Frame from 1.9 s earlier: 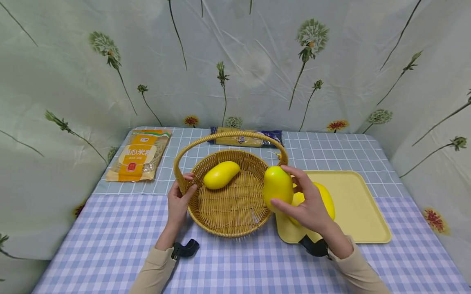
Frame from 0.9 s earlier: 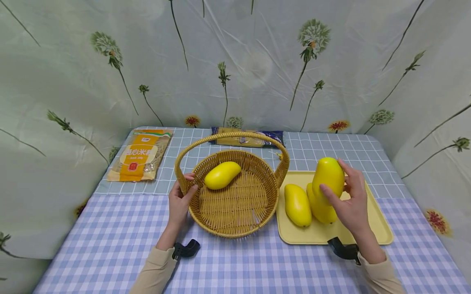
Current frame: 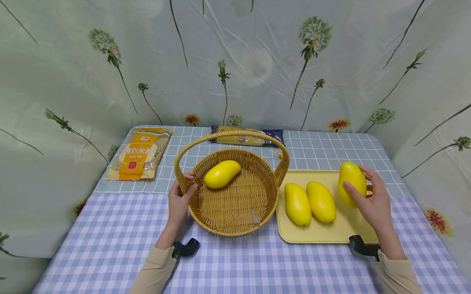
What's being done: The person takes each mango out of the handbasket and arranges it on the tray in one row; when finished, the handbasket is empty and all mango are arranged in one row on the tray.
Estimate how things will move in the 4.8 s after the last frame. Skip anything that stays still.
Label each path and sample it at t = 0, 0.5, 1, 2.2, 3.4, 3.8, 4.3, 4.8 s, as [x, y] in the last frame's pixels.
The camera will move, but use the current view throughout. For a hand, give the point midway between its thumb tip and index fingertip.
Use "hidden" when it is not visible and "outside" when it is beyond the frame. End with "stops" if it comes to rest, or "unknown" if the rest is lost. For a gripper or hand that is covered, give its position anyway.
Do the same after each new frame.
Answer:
yellow mango: [352, 185] [348, 192] [346, 195] [344, 199] stops
right hand: [353, 176] [348, 182] [344, 184] [343, 189] [339, 187] [320, 186] [283, 189] [249, 185]

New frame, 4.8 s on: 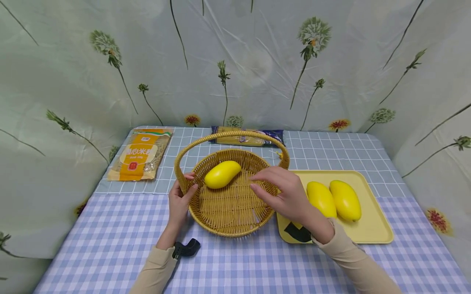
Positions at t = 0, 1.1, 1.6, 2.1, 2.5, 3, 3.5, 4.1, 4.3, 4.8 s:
yellow mango: [222, 175] [222, 175] [220, 176] [219, 176] [219, 176] [221, 176] [222, 178] [224, 181] [225, 183] [227, 186]
right hand: [249, 185] [215, 173] [215, 175] [213, 174] [213, 173] [214, 173] [215, 176] [216, 179] [217, 181] [218, 184]

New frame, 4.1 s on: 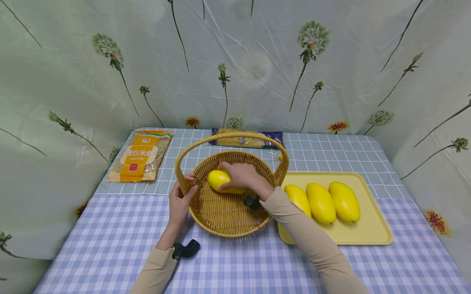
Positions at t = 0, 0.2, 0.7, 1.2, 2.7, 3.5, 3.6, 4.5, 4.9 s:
yellow mango: [224, 182] [225, 184] [227, 187] [226, 184] [249, 183] [294, 182] [300, 182] [343, 176] [361, 175]
right hand: [216, 180] [217, 182] [218, 185] [217, 181] [247, 184] [298, 179] [304, 179] [351, 172] [367, 169]

